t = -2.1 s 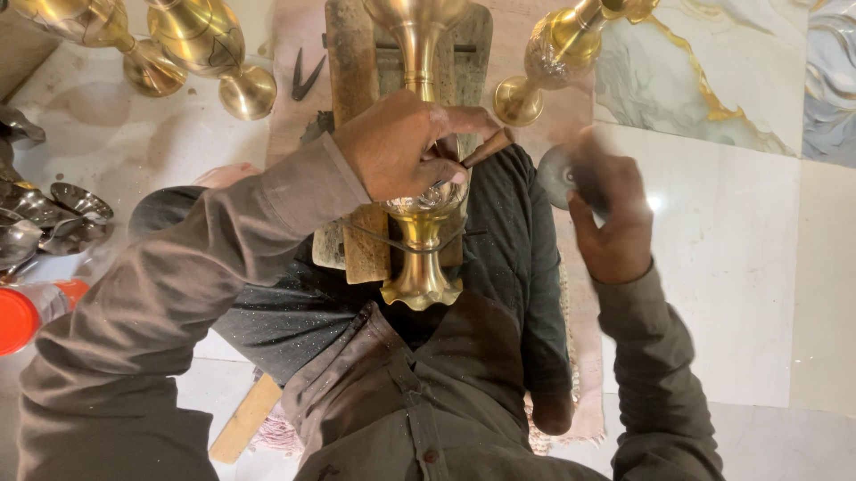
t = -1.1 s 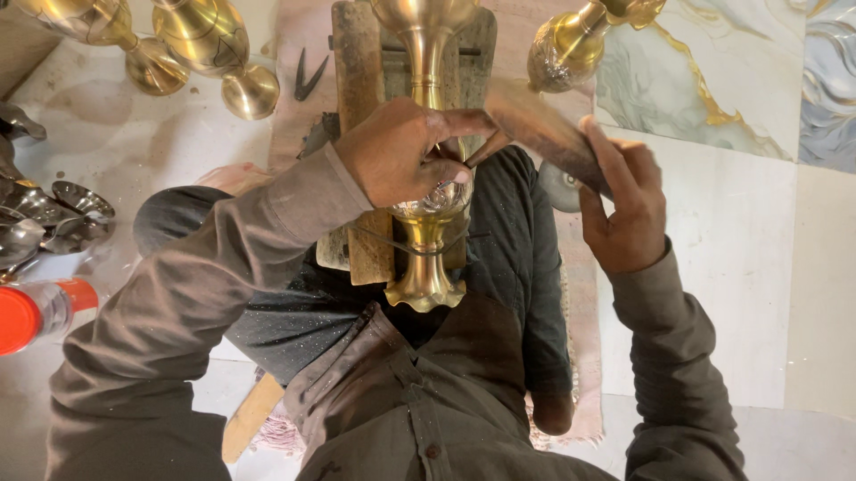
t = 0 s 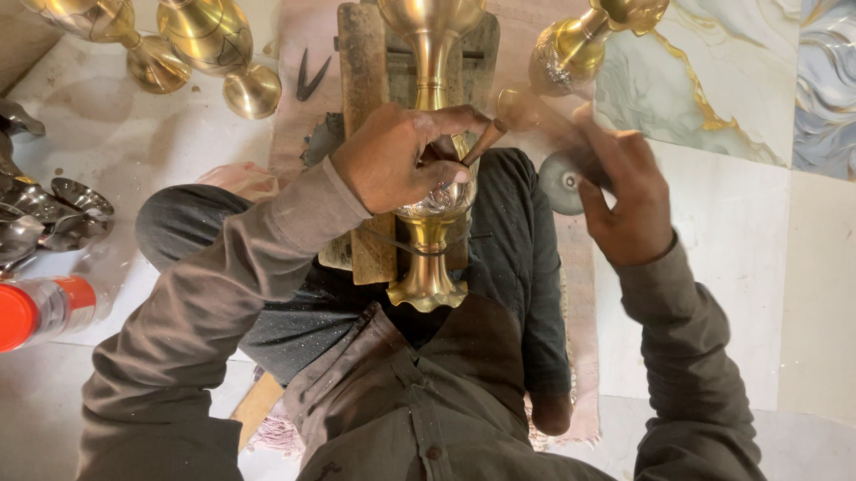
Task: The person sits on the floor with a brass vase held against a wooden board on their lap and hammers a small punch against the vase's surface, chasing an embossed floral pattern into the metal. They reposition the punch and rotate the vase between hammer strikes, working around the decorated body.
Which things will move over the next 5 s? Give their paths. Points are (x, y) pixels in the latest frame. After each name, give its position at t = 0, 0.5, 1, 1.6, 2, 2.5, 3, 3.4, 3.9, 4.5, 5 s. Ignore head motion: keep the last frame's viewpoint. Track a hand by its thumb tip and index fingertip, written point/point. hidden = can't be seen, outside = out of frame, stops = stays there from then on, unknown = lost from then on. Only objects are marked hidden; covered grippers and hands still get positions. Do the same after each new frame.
wooden mallet stick: (551, 134) (540, 118) (549, 104) (567, 107) (598, 61) (578, 69) (570, 99) (568, 82) (560, 59) (563, 55) (577, 55)
small metal punch: (483, 143) (479, 141) (480, 137) (474, 134) (469, 133) (466, 134) (465, 136) (465, 138) (460, 142) (459, 145) (457, 154)
left hand: (467, 177)/(486, 119) (467, 175)/(484, 117) (467, 172)/(478, 111) (463, 169)/(471, 111) (465, 170)/(465, 108) (462, 174)/(463, 114) (457, 171)/(461, 117) (459, 175)/(462, 117) (454, 174)/(461, 119) (452, 179)/(455, 126) (451, 183)/(455, 137)
right hand: (585, 185)/(583, 119) (602, 173)/(590, 110) (602, 160)/(607, 93) (593, 153)/(582, 95) (590, 139)/(610, 67) (586, 139)/(594, 80) (584, 139)/(572, 90) (577, 133)/(591, 50) (575, 144)/(598, 56) (564, 133)/(587, 50) (571, 134)/(594, 62)

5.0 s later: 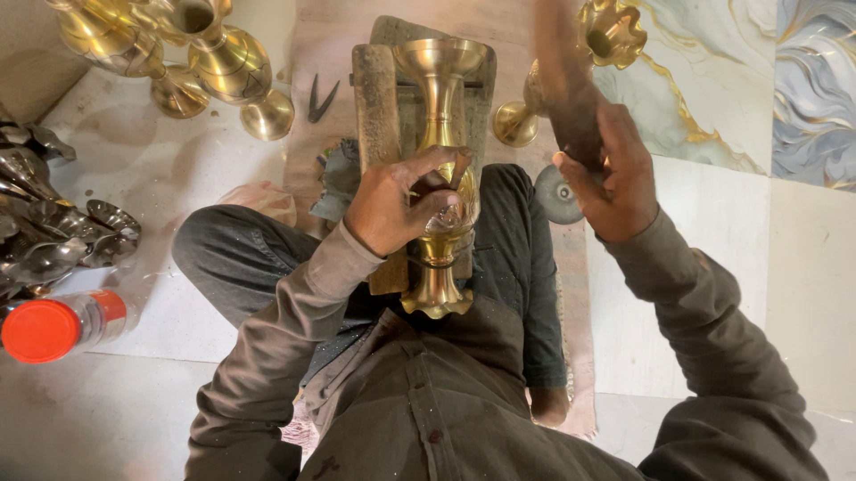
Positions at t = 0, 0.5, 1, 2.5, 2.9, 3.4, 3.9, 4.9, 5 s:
wooden mallet stick: (567, 83) (557, 107) (564, 93) (582, 88) (523, 108) (541, 96) (548, 119) (541, 140) (511, 137)
right hand: (563, 153)/(582, 90) (561, 162)/(579, 107) (559, 165)/(577, 100) (563, 159)/(590, 97) (552, 171)/(566, 105) (551, 167)/(563, 109) (561, 175)/(558, 123) (560, 181)/(551, 129) (568, 182)/(561, 122)

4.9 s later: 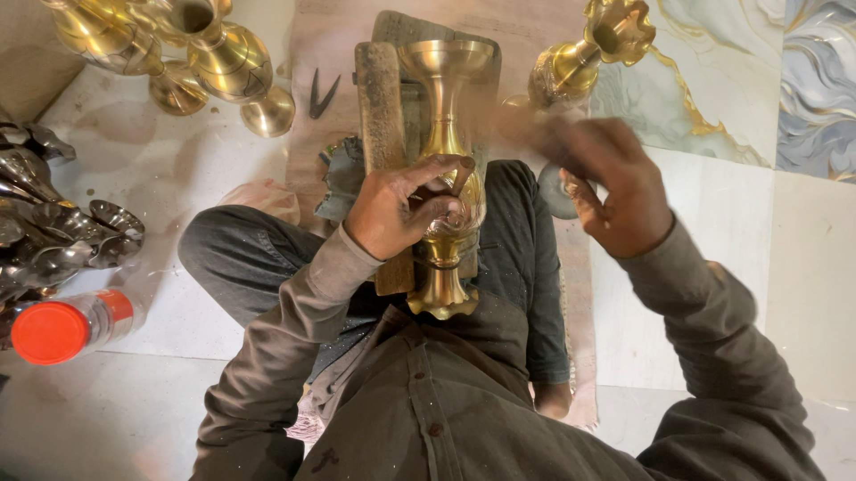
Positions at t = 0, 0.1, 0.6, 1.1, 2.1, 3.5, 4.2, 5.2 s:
wooden mallet stick: (546, 136) (516, 134) (532, 130) (548, 126) (545, 104) (542, 126) (489, 155) (536, 139)
small metal punch: (461, 179) (459, 179) (459, 181) (456, 180) (454, 180) (452, 179) (447, 188) (445, 186)
left hand: (453, 207)/(456, 158) (452, 204)/(459, 158) (451, 207)/(458, 159) (448, 205)/(454, 159) (449, 207)/(453, 161) (442, 207)/(447, 162) (447, 208)/(448, 182) (436, 211)/(441, 167)
right hand: (565, 178)/(556, 125) (573, 178)/(567, 118) (566, 170)/(573, 104) (570, 172)/(580, 104) (558, 174)/(577, 108) (559, 178)/(571, 108) (571, 184)/(531, 136) (568, 179)/(568, 126)

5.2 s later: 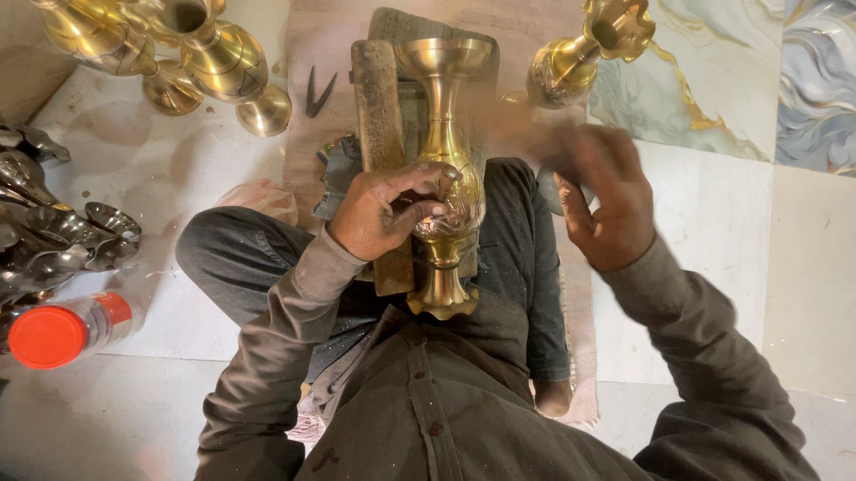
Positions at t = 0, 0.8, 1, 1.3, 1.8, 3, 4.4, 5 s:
wooden mallet stick: (535, 136) (501, 223) (502, 243) (502, 253) (583, 229) (598, 229) (598, 233) (560, 241)
small metal punch: (444, 184) (428, 152) (484, 189) (489, 212) stops
left hand: (435, 209)/(440, 165) (430, 178)/(431, 134) (470, 214)/(497, 177) (463, 225)/(504, 206) (463, 222)/(506, 196) (454, 231)/(500, 206) stops
right hand: (568, 177)/(568, 124) (507, 275)/(523, 224) (501, 284)/(520, 237) (499, 290)/(516, 244) (538, 281)/(568, 241) (543, 277)/(576, 241) stops

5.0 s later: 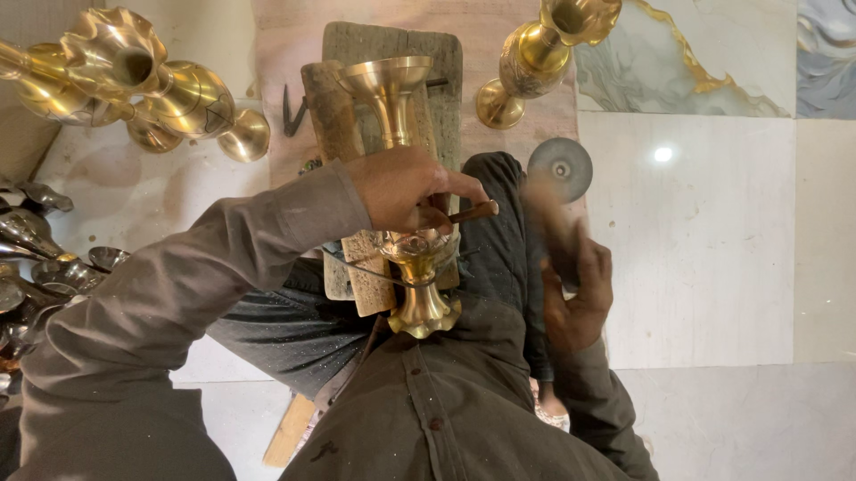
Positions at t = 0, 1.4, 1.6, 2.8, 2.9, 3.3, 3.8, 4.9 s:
wooden mallet stick: (556, 232) (580, 226) (546, 220) (577, 221) (604, 208) (571, 214) (582, 214) (585, 214)
left hand: (443, 231)/(490, 203) (453, 224)/(494, 197) (448, 222)/(496, 196) (451, 219)/(485, 191) (449, 219)/(492, 191) (449, 219)/(493, 188) (449, 220)/(489, 186) (447, 215)/(487, 182)
right hand: (548, 267)/(575, 228) (561, 263)/(587, 223) (559, 262)/(579, 225) (557, 256)/(592, 211) (554, 252)/(588, 210) (564, 251)/(596, 210) (556, 252)/(586, 207) (567, 248)/(597, 201)

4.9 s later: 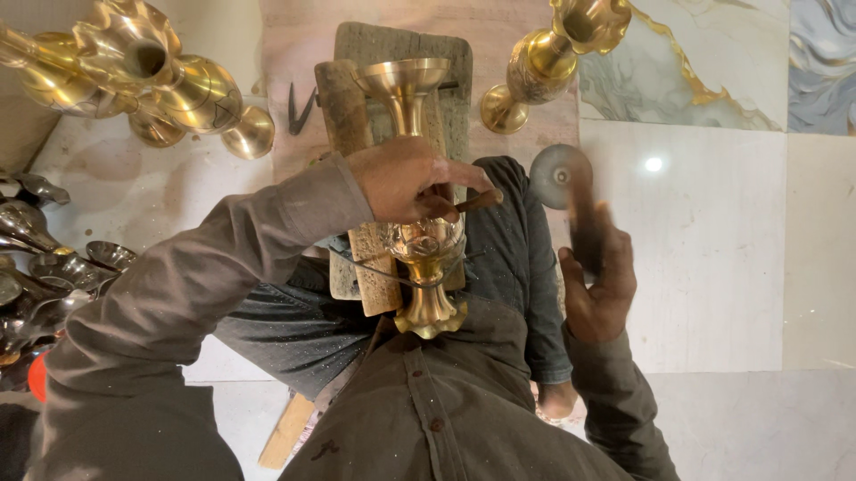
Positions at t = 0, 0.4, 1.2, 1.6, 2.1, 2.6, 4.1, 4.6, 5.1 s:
wooden mallet stick: (586, 219) (589, 213) (538, 207) (656, 193) (634, 191) (585, 204) (605, 177) (537, 190) (549, 182)
small metal punch: (479, 202) (479, 199) (473, 200) (479, 194) (479, 195) (477, 194) (475, 189) stops
left hand: (449, 218)/(490, 186) (449, 214)/(492, 181) (451, 212)/(489, 177) (449, 208)/(489, 179) (454, 210)/(493, 175) (448, 208)/(490, 174) (453, 207)/(488, 171) (448, 203)/(482, 165) (450, 201)/(484, 163)
right hand: (567, 253)/(598, 207) (572, 253)/(606, 207) (565, 253)/(574, 210) (575, 246)/(621, 205) (569, 247)/(605, 208) (557, 249)/(581, 204) (571, 241)/(607, 188) (570, 236)/(574, 185) (577, 231)/(588, 181)

